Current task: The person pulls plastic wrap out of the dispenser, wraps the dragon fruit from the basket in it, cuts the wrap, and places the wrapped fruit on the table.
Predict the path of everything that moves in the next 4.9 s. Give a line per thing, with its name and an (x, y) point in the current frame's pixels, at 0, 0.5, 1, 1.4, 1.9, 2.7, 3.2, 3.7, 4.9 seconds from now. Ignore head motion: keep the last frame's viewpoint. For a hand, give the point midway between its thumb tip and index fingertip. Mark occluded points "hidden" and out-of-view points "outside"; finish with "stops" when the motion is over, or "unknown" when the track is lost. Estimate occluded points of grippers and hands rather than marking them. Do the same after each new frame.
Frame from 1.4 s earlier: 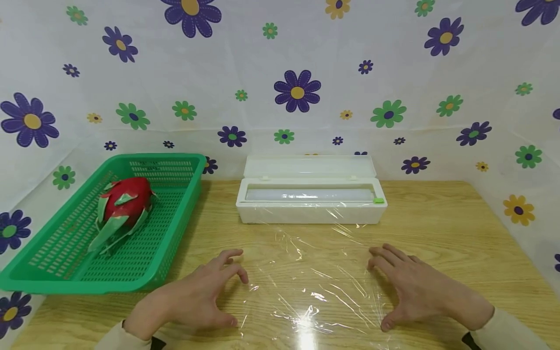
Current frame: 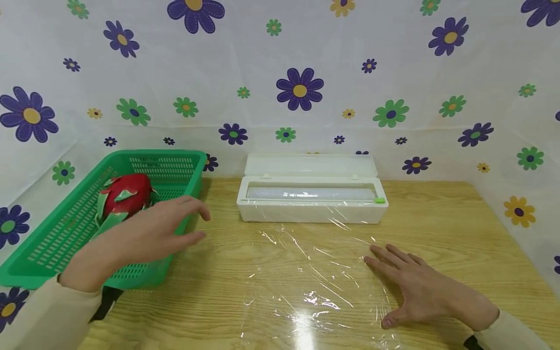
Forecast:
red dragon fruit: (124, 201) (124, 201) (124, 201) (124, 201) (124, 201) (124, 201) (138, 195) (138, 193) (140, 178)
left hand: (203, 225) (155, 187) (142, 196) (139, 191) (141, 187) (151, 193) (154, 193) (148, 181) (151, 180)

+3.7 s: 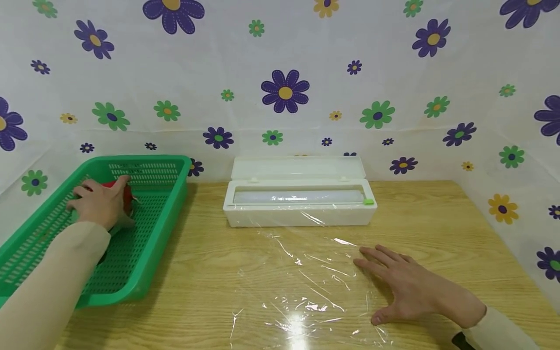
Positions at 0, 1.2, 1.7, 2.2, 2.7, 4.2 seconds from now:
red dragon fruit: (113, 203) (112, 188) (111, 190) (111, 187) (116, 186) (135, 193)
left hand: (129, 188) (131, 187) (131, 190) (130, 188) (136, 187) (153, 196)

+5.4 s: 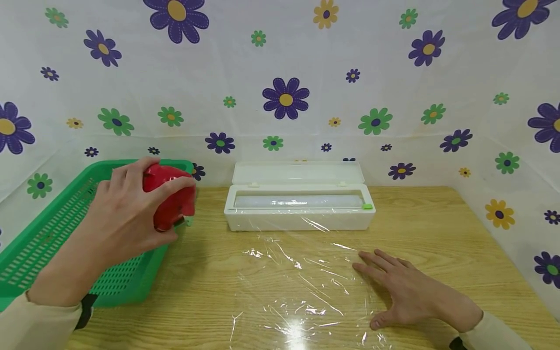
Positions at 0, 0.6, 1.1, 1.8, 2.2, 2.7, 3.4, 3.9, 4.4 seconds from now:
red dragon fruit: (163, 199) (188, 209) (203, 213) (229, 224) (238, 224) (253, 226) (276, 243) (284, 248) (296, 248)
left hand: (177, 207) (202, 217) (214, 221) (234, 232) (243, 232) (260, 234) (285, 252) (291, 259) (302, 256)

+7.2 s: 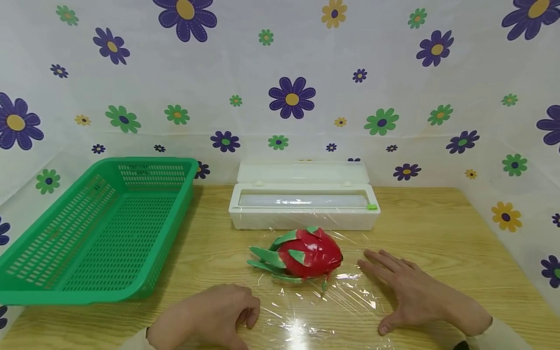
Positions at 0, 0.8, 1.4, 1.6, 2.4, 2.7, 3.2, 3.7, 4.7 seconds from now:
clear plastic wrap sheet: (306, 285) (306, 285) (308, 286) (308, 285) (309, 269) (310, 264) (310, 258) (308, 251) (309, 252)
left hand: (242, 328) (234, 321) (234, 326) (236, 319) (236, 284) (234, 276) (228, 266) (224, 250) (236, 255)
right hand: (353, 286) (356, 280) (363, 299) (365, 327) (367, 296) (369, 284) (379, 282) (371, 260) (363, 266)

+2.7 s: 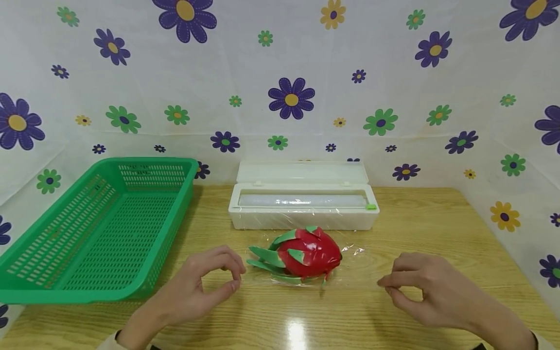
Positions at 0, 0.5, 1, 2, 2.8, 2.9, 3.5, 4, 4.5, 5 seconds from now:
red dragon fruit: (303, 254) (302, 248) (300, 245) (301, 246) (303, 252) (303, 252) (300, 247) (300, 246) (300, 246) (299, 240)
clear plastic wrap sheet: (309, 263) (309, 258) (308, 251) (309, 252) (309, 260) (309, 259) (308, 259) (308, 257) (308, 254) (307, 248)
left hand: (233, 275) (228, 265) (223, 249) (236, 255) (246, 255) (246, 255) (237, 252) (236, 245) (233, 243) (227, 241)
right hand: (367, 283) (378, 281) (370, 259) (362, 266) (351, 292) (349, 294) (346, 299) (352, 294) (360, 276) (366, 262)

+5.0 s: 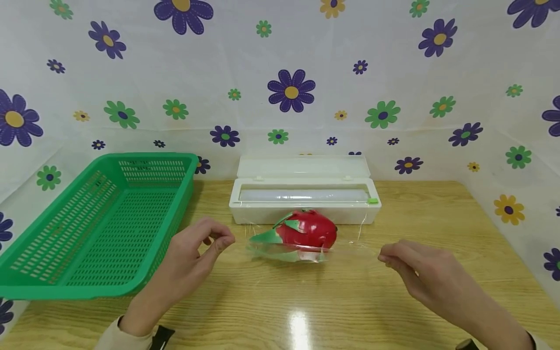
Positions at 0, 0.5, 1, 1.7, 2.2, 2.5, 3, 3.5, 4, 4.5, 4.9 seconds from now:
left hand: (227, 237) (225, 244) (229, 239) (236, 218) (253, 203) (262, 198) (275, 201) (278, 204) (272, 216) (271, 208) (305, 229)
right hand: (367, 258) (371, 263) (365, 256) (359, 243) (363, 250) (362, 253) (361, 256) (361, 257) (362, 257) (363, 256) (359, 247)

